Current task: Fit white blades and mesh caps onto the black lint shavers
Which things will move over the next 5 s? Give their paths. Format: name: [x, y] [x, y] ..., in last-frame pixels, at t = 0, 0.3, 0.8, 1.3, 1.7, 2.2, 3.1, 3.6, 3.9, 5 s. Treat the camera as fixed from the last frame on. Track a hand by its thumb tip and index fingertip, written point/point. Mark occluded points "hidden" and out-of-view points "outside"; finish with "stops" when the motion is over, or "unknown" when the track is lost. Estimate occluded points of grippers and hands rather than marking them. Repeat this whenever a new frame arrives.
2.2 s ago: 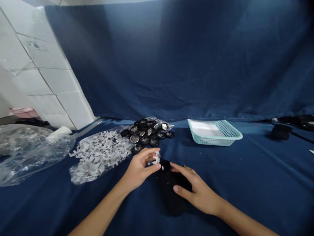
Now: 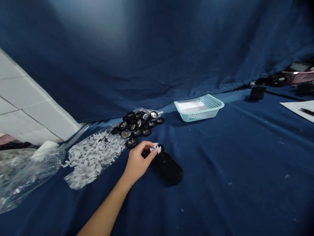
black lint shaver: [168, 165] [168, 165] [168, 165] [168, 165] [167, 167] [164, 172] stops
white plastic blade: [156, 148] [156, 148] [157, 148] [151, 143] [151, 144] [149, 147] [156, 147] stops
left hand: [156, 150]/[155, 148] [156, 150]/[154, 147] [156, 149]/[155, 146] [151, 148]/[150, 141] [150, 147]/[150, 143] [145, 143]/[147, 152] [151, 147]/[154, 145] [151, 151]/[157, 148] [150, 150]/[155, 147] [152, 151]/[154, 150]

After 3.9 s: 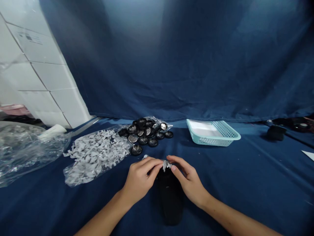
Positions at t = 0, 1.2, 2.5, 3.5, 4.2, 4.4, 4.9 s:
left hand: [159, 166]/[165, 164] [161, 168]/[163, 166] [162, 169]/[163, 157] [159, 165]/[165, 165] [160, 167]/[165, 168] stops
right hand: [173, 166]/[168, 158] [175, 170]/[171, 159] [174, 169]/[168, 159] [171, 166]/[167, 165] [171, 167]/[166, 168] stops

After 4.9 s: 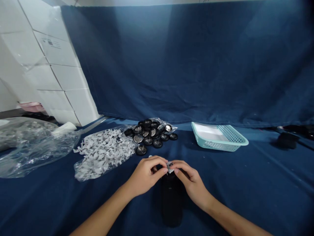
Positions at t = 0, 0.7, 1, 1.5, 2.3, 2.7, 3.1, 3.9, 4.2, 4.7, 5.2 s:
black lint shaver: [172, 197] [174, 197] [168, 198] [159, 194] [176, 172] [176, 170] [175, 168] [177, 167] stops
white plastic blade: [170, 167] [170, 168] [170, 170] [172, 176] [176, 168] [172, 167] [171, 166] [172, 163] [172, 164] [174, 161] [172, 163]
left hand: [167, 169]/[169, 170] [166, 169]/[172, 169] [167, 171]/[171, 170] [170, 180]/[176, 178] [168, 173]/[178, 168] [166, 169]/[173, 170] [165, 168]/[171, 166] [162, 169]/[169, 162] [162, 171]/[172, 165] [163, 169]/[171, 163] [164, 171]/[173, 168]
right hand: [175, 170]/[170, 170] [174, 169]/[171, 162] [173, 172]/[169, 161] [168, 198]/[167, 160] [180, 179]/[189, 161] [180, 178]/[179, 165] [178, 177]/[178, 161] [181, 175]/[180, 159] [181, 176]/[180, 160] [181, 174]/[182, 157] [181, 176]/[181, 160]

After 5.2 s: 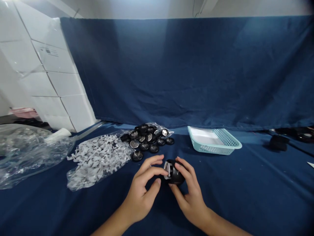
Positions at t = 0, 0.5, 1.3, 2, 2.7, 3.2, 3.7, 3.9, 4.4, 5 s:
black lint shaver: [173, 174] [174, 174] [178, 171] [178, 178] [184, 177] [183, 177] [182, 178] [182, 177] [182, 177] [180, 180]
white plastic blade: [167, 170] [169, 170] [171, 167] [176, 158] [176, 158] [174, 159] [174, 159] [174, 158] [174, 158] [171, 161]
left hand: [159, 178]/[168, 175] [159, 180]/[170, 175] [162, 180]/[168, 169] [127, 150]/[124, 142] [130, 157]/[130, 155] [106, 152]/[108, 149] [110, 154]/[109, 151] [109, 153]/[110, 150] [105, 143]/[106, 139] [152, 168]/[155, 164]
right hand: [177, 184]/[175, 166] [177, 183]/[177, 166] [177, 180]/[179, 162] [185, 162]/[183, 155] [183, 162]/[179, 159] [182, 163]/[178, 159] [181, 163]/[178, 159] [181, 163]/[178, 159] [181, 162]/[177, 158] [179, 165]/[175, 158]

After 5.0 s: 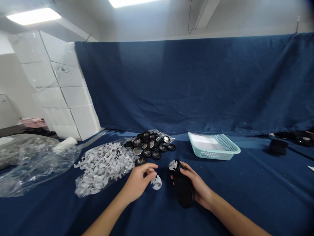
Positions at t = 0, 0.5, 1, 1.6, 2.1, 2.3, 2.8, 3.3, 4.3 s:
white plastic blade: [156, 183] [157, 191] [159, 192] [156, 185] [157, 185] [156, 184] [156, 184] [158, 184] [154, 178]
left hand: [155, 172]/[158, 168] [159, 180]/[162, 180] [158, 192]/[164, 186] [153, 187]/[163, 181] [155, 183]/[161, 185] [155, 184]/[161, 183] [157, 187]/[159, 187] [158, 186]/[159, 184] [156, 179]/[154, 174]

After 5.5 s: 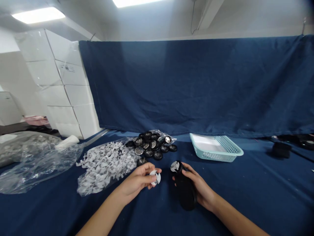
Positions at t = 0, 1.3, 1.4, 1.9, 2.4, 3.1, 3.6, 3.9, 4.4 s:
black lint shaver: [184, 186] [191, 183] [192, 183] [191, 184] stops
white plastic blade: [155, 178] [157, 181] [157, 181] [158, 183] [158, 184] [158, 179] stops
left hand: [158, 178]/[154, 174] [161, 181]/[158, 177] [160, 181]/[158, 177] [161, 184]/[159, 179] [161, 185]/[160, 179] [159, 178]/[156, 175] [158, 179]/[160, 172] [159, 179]/[162, 171] [158, 179]/[161, 168]

